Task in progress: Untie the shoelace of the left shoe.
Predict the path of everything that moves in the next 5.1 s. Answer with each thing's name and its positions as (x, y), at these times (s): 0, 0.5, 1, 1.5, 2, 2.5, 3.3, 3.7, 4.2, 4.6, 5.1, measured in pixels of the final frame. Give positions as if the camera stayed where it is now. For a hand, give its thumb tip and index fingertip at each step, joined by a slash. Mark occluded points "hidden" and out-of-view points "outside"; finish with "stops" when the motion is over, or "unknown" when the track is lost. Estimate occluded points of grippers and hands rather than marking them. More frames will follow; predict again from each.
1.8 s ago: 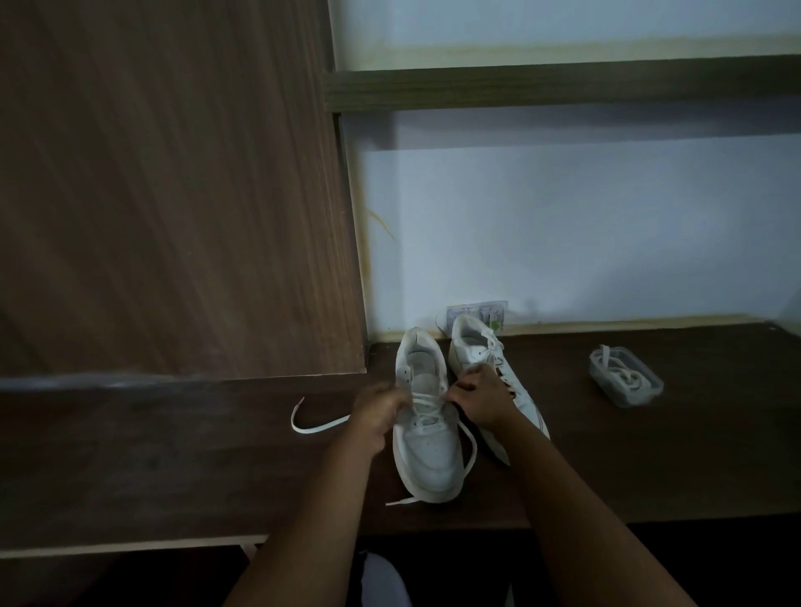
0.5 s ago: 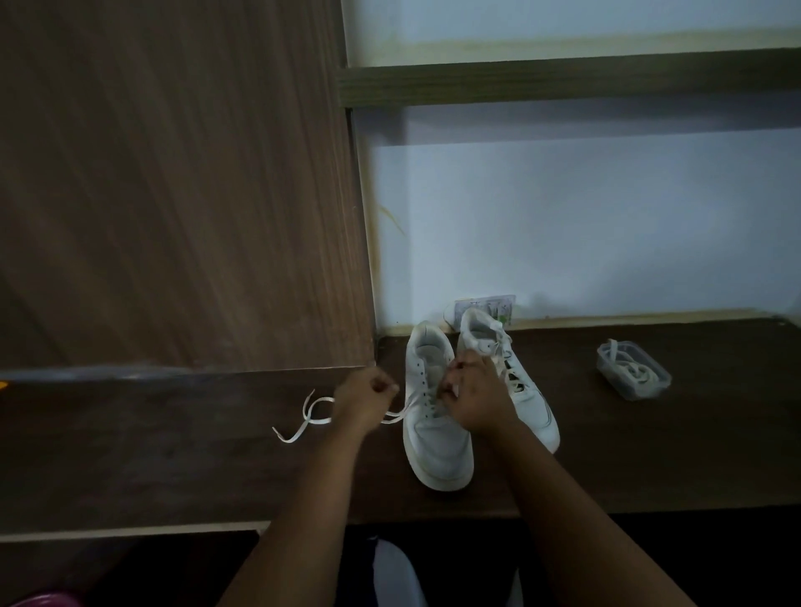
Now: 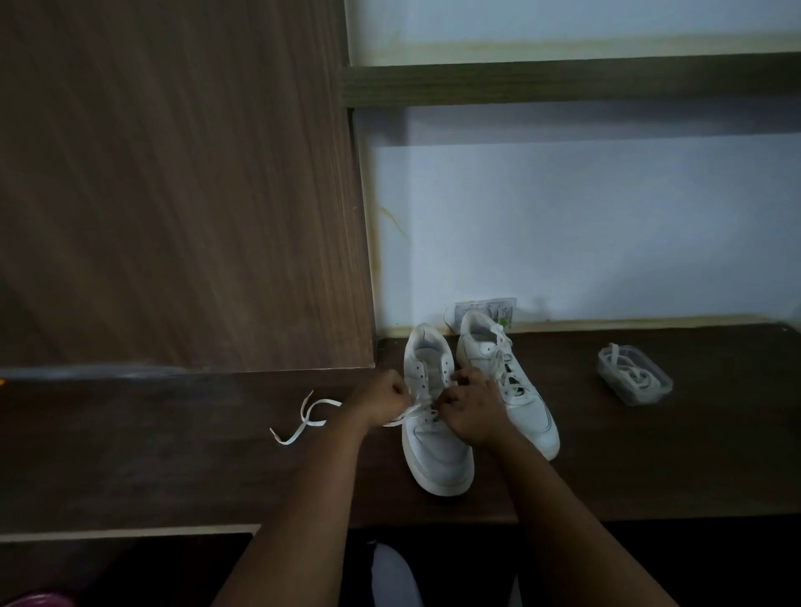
white shoelace: (398, 418) (400, 399) (439, 403) (437, 407) (439, 408) (432, 416) (432, 413) (433, 413) (436, 418) (408, 433) (349, 437)
left hand: (412, 401)/(407, 401) (391, 360)/(390, 363) (427, 406)/(420, 415) (429, 401)/(430, 412) (437, 414)/(428, 420) (423, 403)/(414, 412) (427, 413)/(417, 409) (415, 411)/(410, 411) (425, 417)/(416, 418) (394, 412)/(389, 411) (281, 439)/(264, 444)
right hand: (435, 404)/(434, 407) (421, 375)/(425, 375) (477, 359)/(477, 356) (437, 387)/(432, 391) (430, 367)/(423, 348) (431, 370)/(431, 367) (424, 376)/(426, 366) (427, 376)/(427, 366) (430, 368)/(427, 361) (426, 382)/(430, 374) (427, 379)/(428, 372)

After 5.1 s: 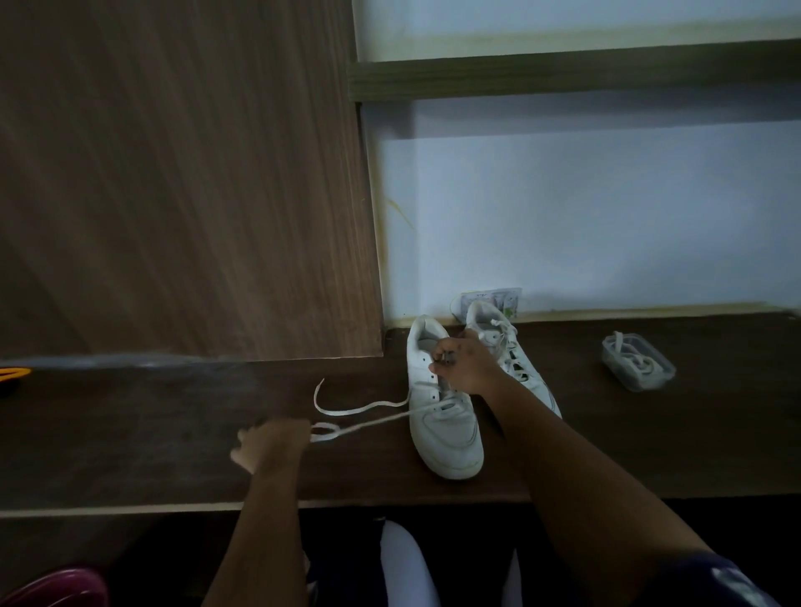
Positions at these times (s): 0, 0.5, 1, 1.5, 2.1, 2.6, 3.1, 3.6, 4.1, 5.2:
white shoelace: (359, 421) (365, 429) (416, 431) (438, 432) (442, 425) (452, 422) (465, 435) (495, 479) (419, 474) (450, 453)
left hand: (294, 422)/(278, 428) (436, 408)/(436, 407) (437, 390)/(444, 384) (458, 363)/(451, 388) (456, 374)/(447, 388) (456, 374)/(448, 387) (455, 374)/(447, 388) (453, 373)/(449, 388) (413, 418)/(423, 423) (441, 386)/(434, 390)
right hand: (433, 365)/(435, 358) (470, 376)/(459, 375) (439, 382)/(466, 397) (465, 385)/(476, 396) (456, 375)/(474, 387) (466, 381)/(484, 388) (476, 414)/(507, 418) (552, 468)/(562, 471) (455, 414)/(469, 428) (482, 399)/(486, 401)

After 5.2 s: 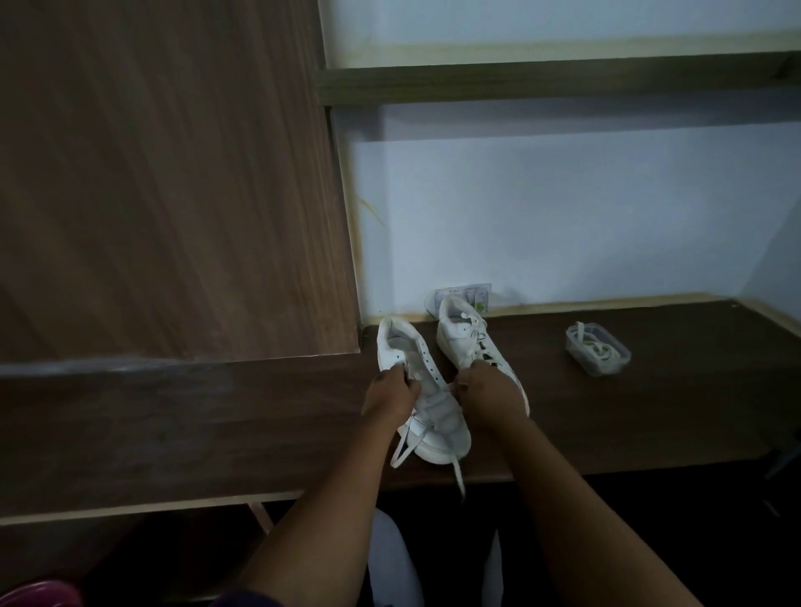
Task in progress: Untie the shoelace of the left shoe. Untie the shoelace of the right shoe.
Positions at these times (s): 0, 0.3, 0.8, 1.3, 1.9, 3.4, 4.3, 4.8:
white sneaker: (483, 359) (483, 359) (483, 359) (483, 359) (483, 359) (477, 357) (490, 380) (489, 380)
white shoelace: (423, 438) (479, 367) (477, 372) (500, 374) (382, 367) (304, 427) stops
white shoelace: (481, 342) (481, 342) (481, 342) (481, 342) (481, 342) (481, 342) (489, 363) (486, 365)
left hand: (415, 376)/(408, 380) (414, 379)/(410, 379) (414, 379)/(406, 385) (420, 379)/(415, 371) (356, 325)/(362, 335) (413, 401)/(387, 365) (481, 360)/(477, 367) (471, 376)/(474, 375)
right hand: (453, 387)/(457, 389) (527, 319)/(522, 323) (491, 331)/(481, 341) (519, 299)/(509, 310) (367, 387)/(382, 354) (469, 354)/(474, 342) (478, 409)/(504, 375) (474, 409)/(500, 375)

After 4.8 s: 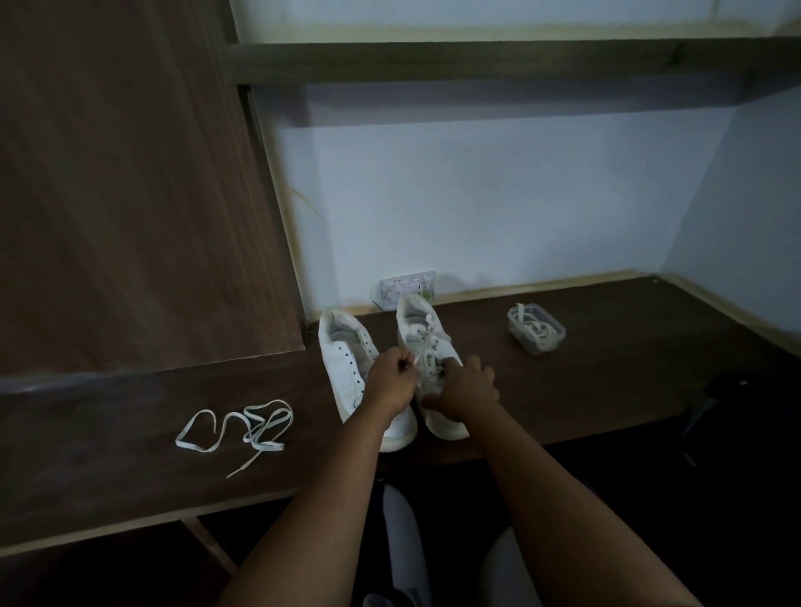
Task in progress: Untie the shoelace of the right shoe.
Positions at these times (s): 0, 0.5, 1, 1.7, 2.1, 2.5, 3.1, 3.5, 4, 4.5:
white shoelace: (428, 352) (431, 345) (444, 332) (440, 329) (434, 331) (422, 332) (462, 333) (441, 346) (429, 334) (420, 328)
left hand: (413, 364)/(416, 363) (413, 347)/(413, 340) (415, 344)/(420, 348) (434, 336)/(433, 317) (425, 323)/(427, 325) (388, 274)/(393, 303) (438, 332)/(435, 331) (430, 329)/(418, 343) (365, 302)/(364, 316) (359, 304)/(355, 300)
right hand: (418, 396)/(443, 361) (441, 333)/(443, 338) (471, 307)/(471, 303) (453, 329)/(445, 321) (440, 334)/(433, 322) (437, 337)/(432, 334) (543, 273)/(530, 301) (444, 334)/(443, 326) (465, 321)/(458, 313) (442, 322)/(442, 323)

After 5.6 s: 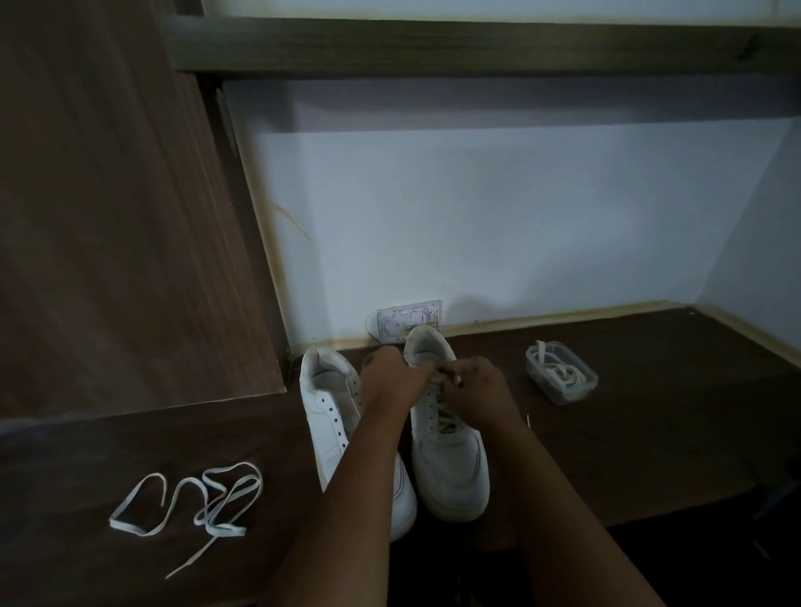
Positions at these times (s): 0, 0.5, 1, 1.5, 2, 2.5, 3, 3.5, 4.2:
white sneaker: (447, 426) (447, 426) (446, 427) (448, 429) (451, 432) (452, 434) (458, 435) stops
left hand: (435, 357)/(414, 375) (419, 380)/(417, 373) (416, 369)/(413, 379) (423, 373)/(418, 380) (423, 378)/(419, 384) (424, 371)/(416, 375) (417, 372)/(435, 354) (422, 388)/(425, 376) (422, 387)/(427, 378)
right hand: (449, 382)/(438, 389) (431, 376)/(434, 378) (427, 372)/(428, 375) (417, 364)/(429, 373) (438, 363)/(431, 369) (435, 377)/(434, 384) (457, 367)/(449, 376) (443, 379)/(436, 387) (433, 382)/(446, 400)

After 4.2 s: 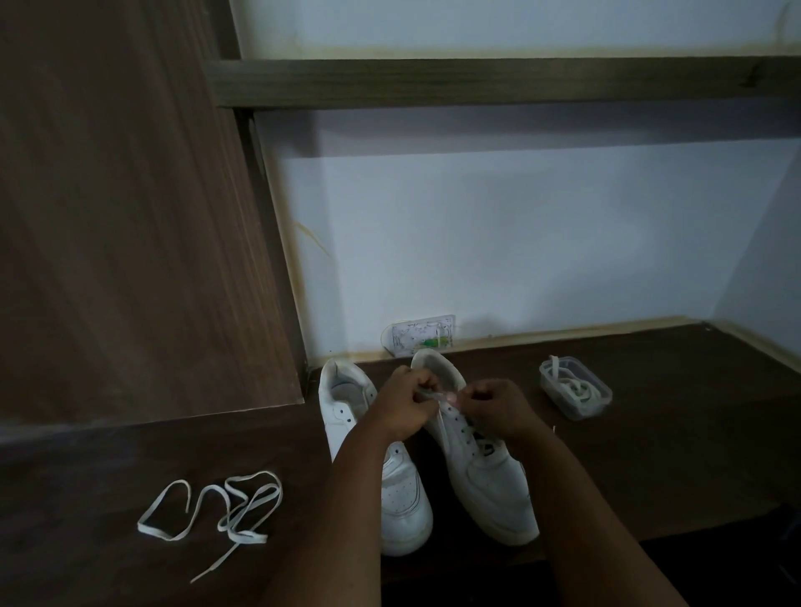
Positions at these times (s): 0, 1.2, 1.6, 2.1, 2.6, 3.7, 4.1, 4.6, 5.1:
white shoelace: (451, 404) (459, 410) (469, 408) (467, 401) (465, 412) (430, 396) (444, 422) (473, 402) (461, 422)
left hand: (437, 400)/(442, 391) (416, 366)/(394, 400) (463, 385)/(465, 386) (464, 384)/(463, 381) (455, 386)/(459, 390) (375, 332)/(354, 323) (430, 417)/(423, 389) (484, 374)/(505, 331) (433, 389)/(446, 382)
right hand: (448, 395)/(461, 413) (461, 387)/(469, 400) (474, 390)/(472, 404) (470, 385)/(475, 394) (475, 389)/(476, 397) (464, 394)/(469, 391) (446, 413)/(452, 410) (443, 415)/(456, 413) (486, 381)/(487, 363)

